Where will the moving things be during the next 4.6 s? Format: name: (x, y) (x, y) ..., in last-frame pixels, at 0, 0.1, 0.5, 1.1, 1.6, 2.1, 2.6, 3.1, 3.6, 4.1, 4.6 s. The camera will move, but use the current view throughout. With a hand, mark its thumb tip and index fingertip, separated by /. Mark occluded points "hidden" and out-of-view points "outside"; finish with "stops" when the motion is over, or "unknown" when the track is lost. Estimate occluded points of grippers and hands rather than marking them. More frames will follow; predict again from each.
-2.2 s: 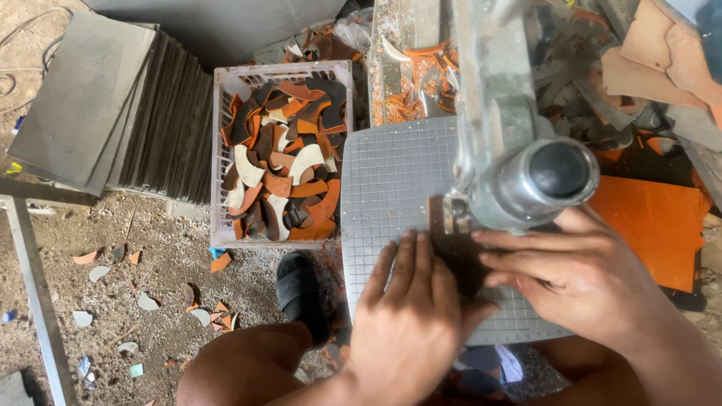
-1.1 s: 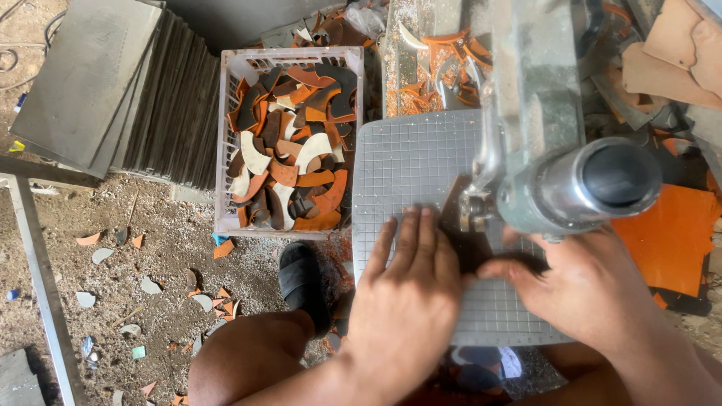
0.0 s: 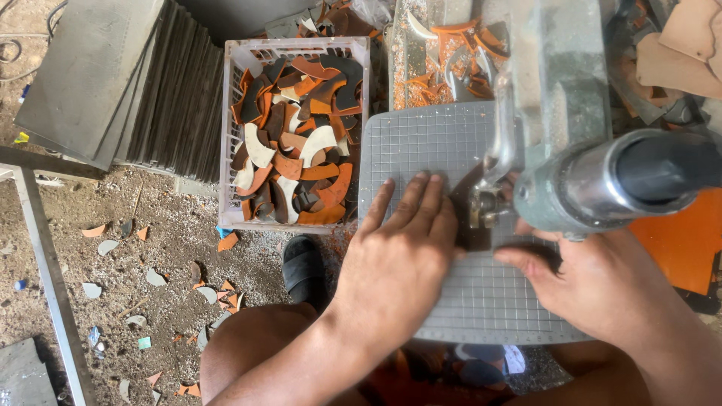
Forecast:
dark brown curved leather piece: (469, 212) (469, 212) (468, 204) (471, 195) (470, 189) (472, 178) (471, 167) (467, 144) (275, 137) hidden hidden
left hand: (452, 247)/(442, 199) (452, 244)/(442, 199) (450, 241)/(443, 195) (452, 233)/(449, 185) (453, 230)/(448, 180) (452, 215)/(461, 168) (442, 196)/(464, 179) (447, 184)/(452, 149) (303, 148)/(253, 118) (271, 187)/(258, 163) (289, 209)/(270, 188)
right hand: (506, 263)/(524, 224) (507, 256)/(523, 215) (501, 251)/(525, 230) (502, 247)/(525, 226) (503, 240)/(526, 205) (499, 235)/(517, 201) (497, 225)/(514, 189) (495, 216)/(507, 201) (610, 168)/(649, 126) (429, 302)/(442, 292) (448, 307)/(450, 296)

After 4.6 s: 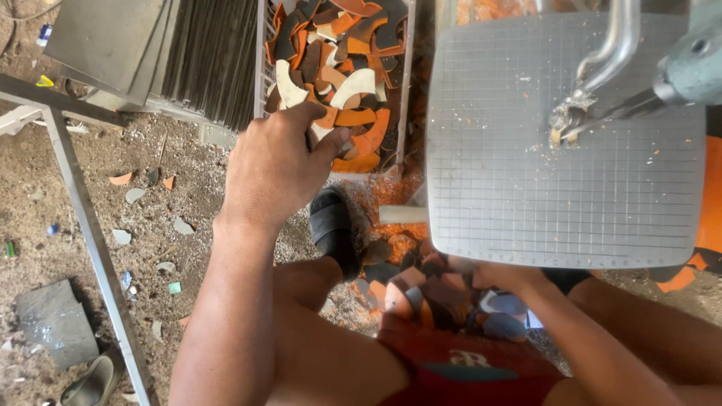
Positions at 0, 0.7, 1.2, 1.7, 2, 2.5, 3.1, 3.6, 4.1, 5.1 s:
black curved leather piece: hidden (543, 190) (548, 191) (561, 192) (561, 191) (561, 192) (563, 185) (561, 180) (553, 175) (538, 143)
left hand: (341, 137)/(319, 117) (515, 220)/(503, 185) (541, 225)/(520, 192) (548, 220)/(527, 185) (549, 217)/(527, 185) (549, 216)/(526, 189) (553, 205)/(523, 180) (539, 198)/(522, 157) (521, 180)/(518, 142) (517, 154)/(520, 96)
right hand: (478, 267)/(479, 257) (567, 268)/(551, 233) (592, 248)/(568, 213) (596, 248)/(576, 213) (596, 244)/(578, 211) (598, 242)/(581, 211) (600, 224)/(578, 204) (595, 216)/(572, 196) (557, 223)/(586, 161) (533, 201)/(574, 148)

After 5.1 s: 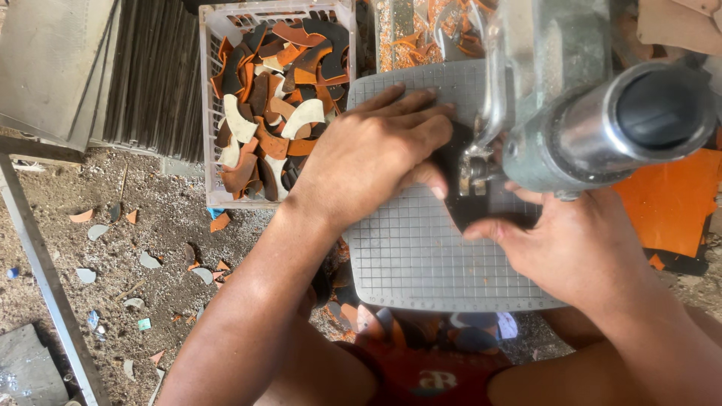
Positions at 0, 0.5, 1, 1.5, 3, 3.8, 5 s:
black curved leather piece: (460, 180) (457, 164) (451, 155) (460, 147) (460, 98) (246, 122) (246, 122)
left hand: (444, 190)/(443, 133) (441, 177)/(441, 111) (457, 229)/(429, 197) (455, 215)/(438, 192) (448, 130)/(437, 98) (275, 197)/(250, 166) (432, 304)/(421, 259)
right hand: (465, 234)/(500, 180) (455, 221)/(501, 182) (485, 228)/(531, 178) (492, 229)/(519, 191) (522, 204)/(538, 188) (425, 276)/(434, 267) (501, 291)/(484, 249)

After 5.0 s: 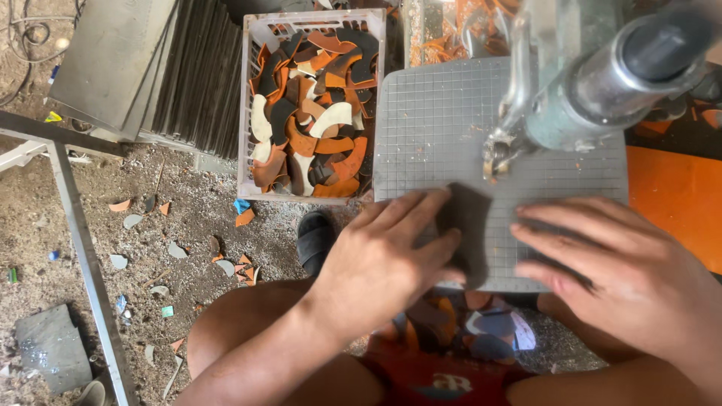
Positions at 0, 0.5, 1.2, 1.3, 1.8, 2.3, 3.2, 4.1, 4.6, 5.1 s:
dark gray-brown curved leather piece: (465, 231) (500, 215) (517, 207) (518, 205) (514, 201) (515, 197) (508, 188) (489, 159) (487, 143) (485, 142)
left hand: (457, 279)/(448, 237) (488, 256)/(462, 215) (492, 235)/(472, 213) (489, 233)/(471, 210) (485, 229)/(468, 216) (481, 224)/(461, 204) (474, 201)/(461, 175) (467, 170)/(462, 137) (472, 164)/(464, 118) (476, 155)/(464, 96)
right hand: (524, 276)/(508, 235) (543, 276)/(521, 245) (554, 261)/(536, 243) (553, 260)/(537, 244) (558, 249)/(537, 241) (551, 245)/(529, 231) (519, 244)/(551, 197) (499, 230)/(537, 210) (485, 217)/(531, 190) (474, 210)/(529, 182)

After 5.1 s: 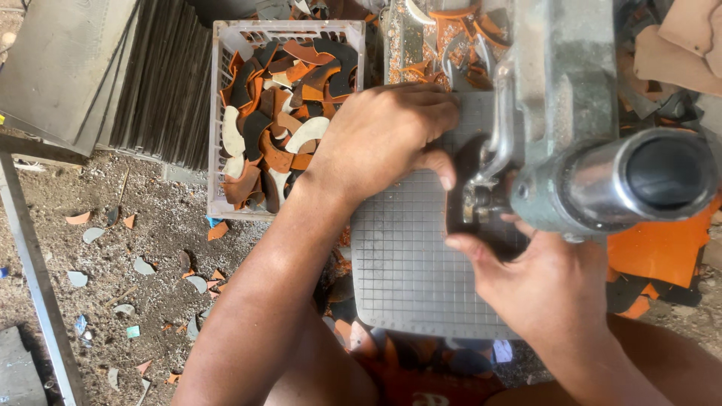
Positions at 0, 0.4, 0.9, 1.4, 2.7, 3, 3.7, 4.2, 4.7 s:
dark gray-brown curved leather piece: (460, 186) (457, 174) (466, 169) (469, 164) (312, 186) stops
brown curved leather piece: hidden hidden hidden hidden hidden hidden (483, 274) (480, 264) (483, 254)
left hand: (453, 184)/(441, 123) (435, 232)/(432, 211) (457, 233)/(448, 213) (449, 221)/(446, 209) (247, 124)/(237, 116) (233, 160)/(220, 155) (388, 262)/(380, 237) (468, 312)/(436, 285) (489, 290)/(443, 283)
right hand: (452, 239)/(506, 211) (468, 266)/(523, 198) (481, 269)/(519, 213) (475, 261)/(519, 184) (580, 210)/(591, 206) (460, 244)/(462, 227) (505, 309)/(498, 275) (540, 290)/(511, 268) (535, 283)/(516, 263)

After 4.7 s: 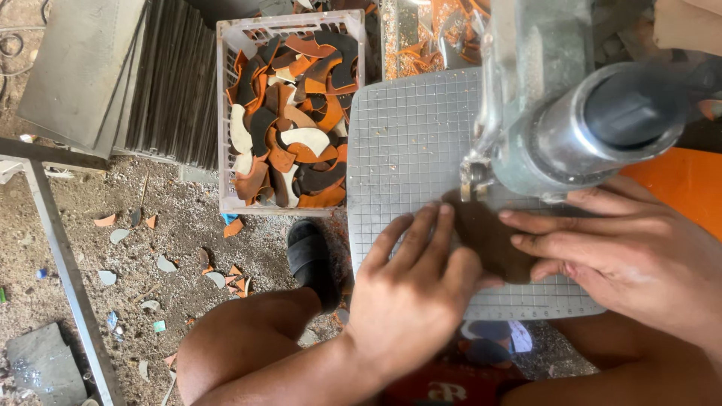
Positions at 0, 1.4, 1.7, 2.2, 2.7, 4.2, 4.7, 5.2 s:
brown curved leather piece: (491, 239) (491, 232) (484, 231) (467, 224) (461, 206) (461, 174) (463, 162) (465, 155)
left hand: (496, 275)/(448, 269) (483, 265)/(446, 237) (462, 248)/(438, 222) (442, 242)/(438, 201) (443, 253)/(440, 225) (439, 206)/(440, 178) (451, 207)/(442, 178) (451, 199)/(447, 169)
right hand: (548, 268)/(527, 247) (537, 251)/(521, 240) (512, 271)/(532, 223) (474, 270)/(511, 192) (469, 253)/(507, 170) (482, 234)/(552, 156) (484, 244)/(533, 200) (479, 236)/(526, 152)

